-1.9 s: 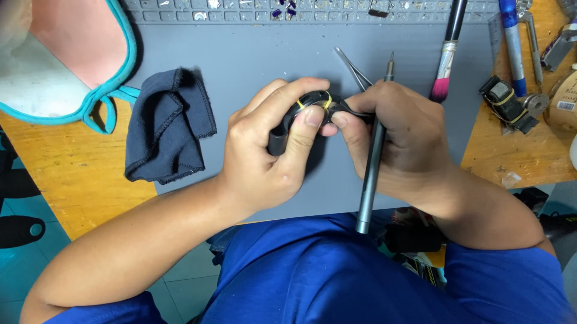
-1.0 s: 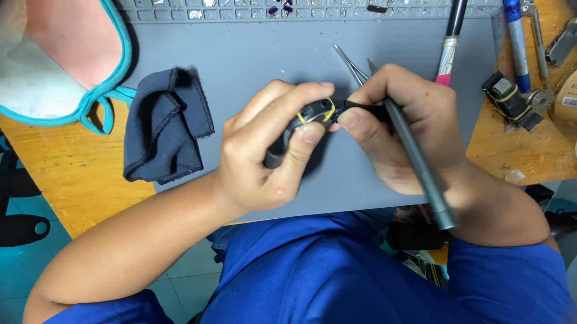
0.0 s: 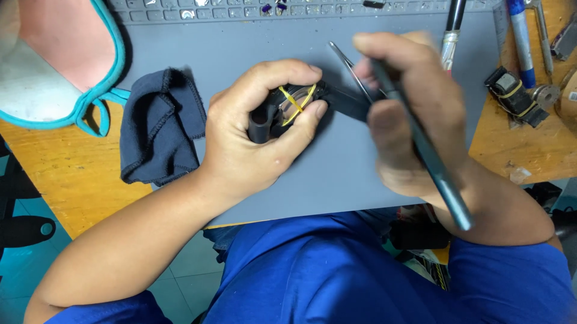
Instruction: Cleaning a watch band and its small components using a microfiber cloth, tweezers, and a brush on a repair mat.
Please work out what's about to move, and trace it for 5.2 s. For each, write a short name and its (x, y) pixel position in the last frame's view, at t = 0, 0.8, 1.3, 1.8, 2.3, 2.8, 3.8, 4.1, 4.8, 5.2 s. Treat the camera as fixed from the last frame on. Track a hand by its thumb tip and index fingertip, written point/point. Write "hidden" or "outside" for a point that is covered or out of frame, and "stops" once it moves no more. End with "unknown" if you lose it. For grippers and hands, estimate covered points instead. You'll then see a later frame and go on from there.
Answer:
dark grey pen screwdriver: (419, 140) (404, 165) (402, 165) (394, 161) (392, 165) (412, 162) (410, 160) (415, 165) (440, 152) (439, 133)
left hand: (321, 103)/(313, 77) (322, 99)/(311, 66) (322, 102)/(311, 71) (321, 100)/(314, 70) (319, 100)/(310, 70) (322, 103)/(314, 72) (322, 106)/(314, 71) (326, 108)/(317, 76) (328, 111)/(319, 89) (324, 110)/(310, 80)
right hand: (385, 113)/(362, 47) (347, 123)/(357, 121) (347, 120)/(355, 119) (343, 113)/(351, 118) (339, 121)/(345, 127) (355, 117)/(362, 118) (349, 122)/(357, 119) (360, 116)/(367, 127) (382, 106)/(381, 119) (410, 127)/(387, 96)

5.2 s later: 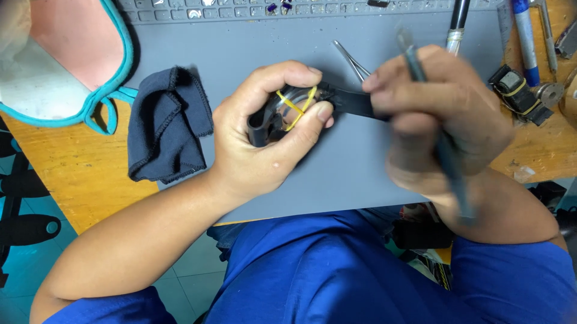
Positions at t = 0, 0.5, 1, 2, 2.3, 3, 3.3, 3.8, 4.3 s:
black wristwatch with yellow rubber band: (296, 104) (308, 105) (299, 78) (324, 109) (320, 107) (316, 111) (317, 108) (316, 108) (320, 117)
dark grey pen screwdriver: (437, 131) (403, 125) (450, 97) (311, 73) stops
left hand: (326, 110)/(313, 80) (319, 112)/(328, 82) (294, 81)/(287, 40) (334, 126)/(349, 96) (326, 121)/(308, 133) (322, 120)/(306, 132) (320, 114)/(299, 133) (321, 107)/(306, 136) (327, 119)/(297, 144)
right hand: (409, 125)/(387, 96) (336, 105)/(346, 99) (415, 104)/(415, 50) (358, 98)/(349, 92) (350, 99)/(363, 107) (347, 101)/(358, 107) (347, 97)/(353, 102) (345, 94)/(358, 97) (348, 104)/(367, 111)

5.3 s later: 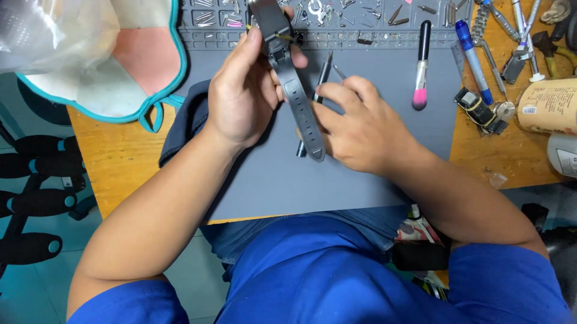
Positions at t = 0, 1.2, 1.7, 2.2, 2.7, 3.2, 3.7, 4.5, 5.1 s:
black wristwatch with yellow rubber band: (278, 38) (301, 57) (317, 88) (309, 80) (335, 119) (332, 123) (331, 125) (331, 123) (316, 103)
metal tweezers: (340, 73) (340, 73) (340, 73) (340, 73) (340, 73) (340, 73) (422, 21) (403, 4) (371, 68)
left hand: (255, 32)/(289, 14) (296, 62)/(315, 37) (320, 87)/(328, 72) (314, 73)/(325, 59) (337, 120)/(343, 96) (318, 116)/(343, 97) (319, 118)/(345, 102) (323, 112)/(345, 97) (313, 96)/(327, 80)
right hand: (318, 118)/(306, 119) (348, 126)/(331, 92) (396, 54)/(397, 50) (382, 87)/(363, 76) (400, 55)/(400, 41) (377, 81)/(383, 67) (416, 29)/(416, 26) (404, 3)/outside (370, 62)/(368, 62)

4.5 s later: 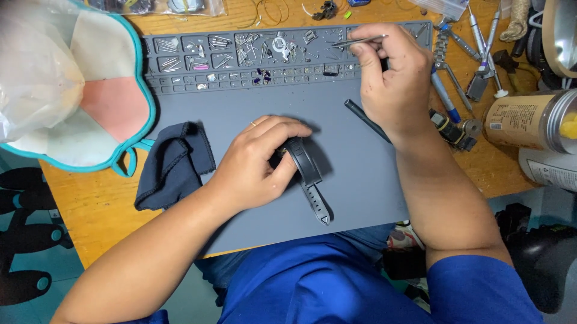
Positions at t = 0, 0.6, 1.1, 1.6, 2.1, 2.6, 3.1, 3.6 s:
black wristwatch with yellow rubber band: (299, 159) (282, 143) (288, 152) (281, 168) (281, 163) (275, 161) stops
metal tweezers: (360, 40) (334, 103) (379, 56) (366, 47) (362, 45) (364, 44) (364, 91) (359, 91)
left hand: (290, 149)/(310, 134) (278, 136)/(291, 120) (299, 146)/(304, 135) (283, 134)/(287, 138) (294, 138)/(301, 136) (297, 141)/(298, 148) (298, 137)/(295, 158) (299, 137)/(295, 154)
right hand: (359, 41)/(353, 36) (331, 99)/(329, 100) (377, 61)/(373, 51) (361, 54)/(358, 43) (357, 50)/(349, 44) (359, 46)/(356, 46) (350, 98)/(357, 89) (344, 97)/(350, 91)

